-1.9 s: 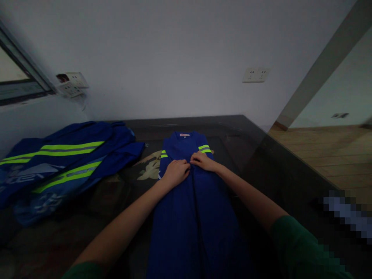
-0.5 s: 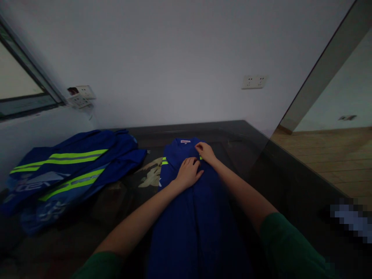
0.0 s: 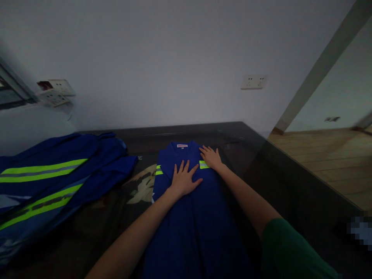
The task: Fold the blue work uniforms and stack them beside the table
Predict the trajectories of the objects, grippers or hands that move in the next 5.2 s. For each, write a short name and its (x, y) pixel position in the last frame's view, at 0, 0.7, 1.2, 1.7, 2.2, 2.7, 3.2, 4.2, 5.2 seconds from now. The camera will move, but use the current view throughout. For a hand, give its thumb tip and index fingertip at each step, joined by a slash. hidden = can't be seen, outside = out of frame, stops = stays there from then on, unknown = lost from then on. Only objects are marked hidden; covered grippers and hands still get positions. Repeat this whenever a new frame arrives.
blue work jacket with reflective stripes: (190, 206) (190, 205) (191, 205) (189, 205) (190, 206) (190, 209) (195, 233) outside outside
right hand: (201, 155)/(199, 149) (195, 147)/(199, 149) (202, 139)/(201, 142) (194, 144)/(195, 143) (188, 154)/(190, 147) (189, 152)/(194, 144) (208, 199)/(201, 181) outside unknown

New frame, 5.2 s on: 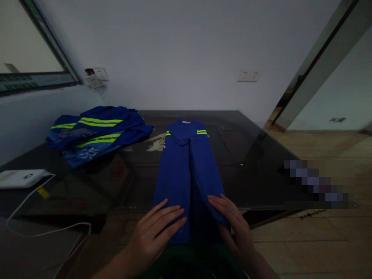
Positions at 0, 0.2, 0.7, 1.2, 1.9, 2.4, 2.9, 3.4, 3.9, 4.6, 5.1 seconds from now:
left hand: (170, 229)/(188, 220) (171, 236)/(186, 228) (183, 156)/(190, 151) (187, 144)/(194, 141) (184, 139)/(189, 138) (185, 144)/(190, 140) (174, 136)/(174, 130) (178, 133)/(176, 132) (171, 133)/(167, 126) (178, 134)/(179, 127) (185, 141)/(187, 137)
right hand: (220, 222)/(210, 201) (212, 230)/(197, 208) (210, 231)/(194, 210) (213, 229)/(208, 212) (223, 233)/(222, 212) (230, 238)/(224, 218) (222, 227)/(207, 210) (209, 172)/(202, 167) (186, 137)/(185, 138) (186, 138)/(185, 138) (194, 168)/(192, 158)

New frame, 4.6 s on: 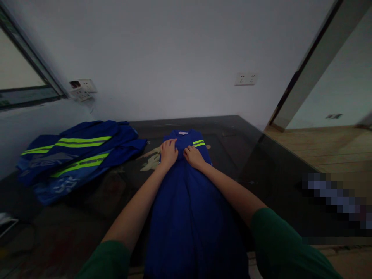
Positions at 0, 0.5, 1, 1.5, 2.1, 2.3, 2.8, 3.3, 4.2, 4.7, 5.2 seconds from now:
blue work jacket with reflective stripes: (191, 192) (189, 195) (193, 202) (191, 202) (193, 214) (192, 212) (196, 226) (196, 227) (200, 246) outside (194, 191)
left hand: (176, 149)/(177, 141) (184, 156)/(186, 151) (181, 187)/(190, 183) outside/(178, 278) outside outside outside outside outside unknown
right hand: (185, 153)/(184, 152) (198, 194)/(194, 180) (229, 245)/(213, 237) (236, 247)/(215, 235) outside outside outside/(262, 274) outside/(246, 278) outside unknown

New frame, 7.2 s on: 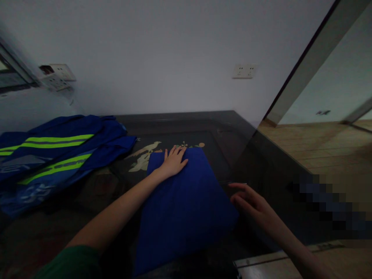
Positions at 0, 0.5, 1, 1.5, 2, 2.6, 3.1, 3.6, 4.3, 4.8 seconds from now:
blue work jacket with reflective stripes: (182, 200) (183, 200) (180, 193) (179, 196) (181, 195) (181, 205) (181, 198) (182, 201) (211, 166) (262, 143)
left hand: (189, 160)/(188, 149) (199, 163)/(202, 155) (207, 221)/(208, 204) (184, 232)/(192, 209) (188, 239)/(183, 203) (179, 178)/(176, 165) (167, 170)/(164, 159) (164, 194)/(167, 178) (204, 175)/(204, 162) (257, 186)/(264, 172)
right hand: (234, 195)/(228, 185) (231, 228)/(224, 207) (204, 211)/(194, 192) (207, 217)/(205, 195) (185, 222)/(179, 200) (186, 173)/(186, 159) (194, 162)/(196, 151) (213, 177)/(210, 163) (229, 160)/(222, 154) unknown

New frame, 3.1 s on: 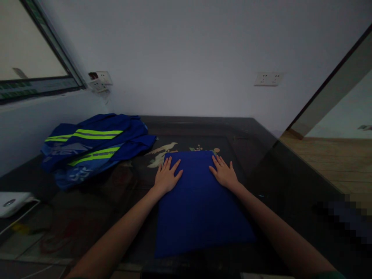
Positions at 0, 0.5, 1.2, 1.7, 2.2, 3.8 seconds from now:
blue work jacket with reflective stripes: (196, 198) (201, 201) (231, 172) (291, 154) stops
left hand: (183, 171)/(180, 160) (179, 193)/(182, 178) (218, 180)/(220, 168) (277, 201)/(285, 187) (279, 193)/(283, 184) (130, 148)/(132, 139)
right hand: (209, 166)/(212, 156) (228, 185)/(226, 170) (245, 169)/(238, 162) unknown

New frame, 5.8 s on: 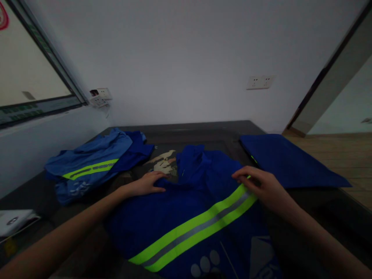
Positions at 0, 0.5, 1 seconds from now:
blue work jacket with reflective stripes and gray print: (195, 213) (190, 217) (198, 191)
left hand: (165, 189)/(169, 178) (165, 201)/(168, 205) (252, 222)/(245, 204)
right hand: (240, 181)/(232, 181) (208, 203)/(206, 192) (206, 177)/(198, 173)

